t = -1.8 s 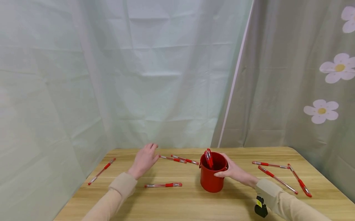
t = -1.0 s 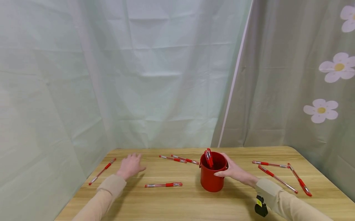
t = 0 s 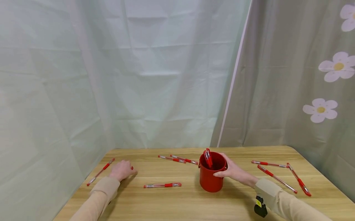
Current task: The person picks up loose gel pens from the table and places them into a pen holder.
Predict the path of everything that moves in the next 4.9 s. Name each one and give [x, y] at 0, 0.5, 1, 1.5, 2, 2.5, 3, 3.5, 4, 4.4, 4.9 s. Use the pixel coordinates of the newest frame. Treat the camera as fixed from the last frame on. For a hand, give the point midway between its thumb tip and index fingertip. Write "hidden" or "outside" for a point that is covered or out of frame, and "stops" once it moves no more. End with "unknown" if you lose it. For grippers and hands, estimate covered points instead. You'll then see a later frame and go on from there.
red gel pen: [131, 168] [132, 168] [133, 169] [134, 169] [135, 169] [135, 169] [134, 165] [136, 163] [139, 158] [142, 155] [149, 152]
left hand: [125, 173] [125, 175] [124, 173] [124, 171] [125, 171] [127, 172] [127, 168] [127, 166] [130, 161] [133, 157] [141, 154]

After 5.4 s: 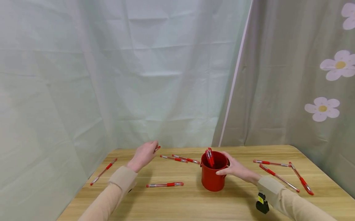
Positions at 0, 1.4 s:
red gel pen: [156, 149] [173, 140]
left hand: [149, 151] [167, 142]

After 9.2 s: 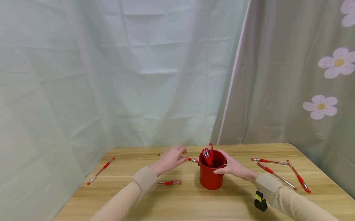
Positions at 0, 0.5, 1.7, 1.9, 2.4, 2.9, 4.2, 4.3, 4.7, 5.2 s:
red gel pen: [164, 183] [164, 183] [169, 183] [169, 183] [169, 181] [168, 179] [163, 170] [163, 168] [163, 162] [166, 157]
left hand: [181, 157] [174, 171] [165, 184] [165, 184] [164, 183] [164, 181] [163, 172] [163, 171] [166, 163] [169, 157]

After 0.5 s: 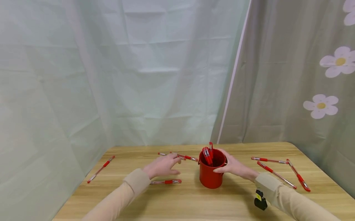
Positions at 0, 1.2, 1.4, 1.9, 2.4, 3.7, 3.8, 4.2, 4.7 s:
red gel pen: [163, 182] [169, 182] [169, 181] [169, 180] [168, 178] [163, 169] [163, 167] [163, 161] [166, 156]
left hand: [174, 170] [165, 183] [165, 183] [164, 182] [164, 180] [163, 171] [163, 170] [166, 162] [169, 156]

